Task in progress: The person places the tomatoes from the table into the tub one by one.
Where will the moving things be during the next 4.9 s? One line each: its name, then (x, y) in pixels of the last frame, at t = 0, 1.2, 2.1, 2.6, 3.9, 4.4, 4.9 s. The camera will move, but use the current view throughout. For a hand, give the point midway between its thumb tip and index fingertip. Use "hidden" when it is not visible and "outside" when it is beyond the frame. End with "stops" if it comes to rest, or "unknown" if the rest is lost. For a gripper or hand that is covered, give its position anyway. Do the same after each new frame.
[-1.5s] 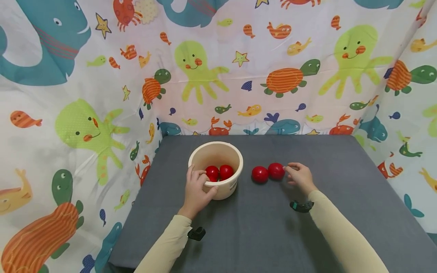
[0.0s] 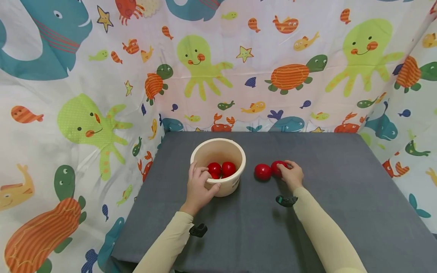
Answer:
red tomato: (279, 169) (277, 146) (233, 145) (221, 152) (217, 166) (221, 168) (221, 168)
right hand: (282, 162) (281, 139) (236, 138) (224, 146) (219, 155) (227, 150) (272, 141)

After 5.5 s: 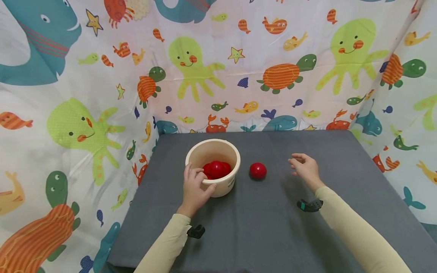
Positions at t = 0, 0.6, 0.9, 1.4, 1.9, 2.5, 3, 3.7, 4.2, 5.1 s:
red tomato: (257, 171) (257, 171) (257, 171) (257, 171) (256, 171) (257, 175) (264, 172) (268, 155) (256, 140) (220, 151)
right hand: (291, 156) (279, 164) (271, 166) (264, 164) (259, 164) (259, 167) (266, 164) (269, 147) (257, 132) (220, 144)

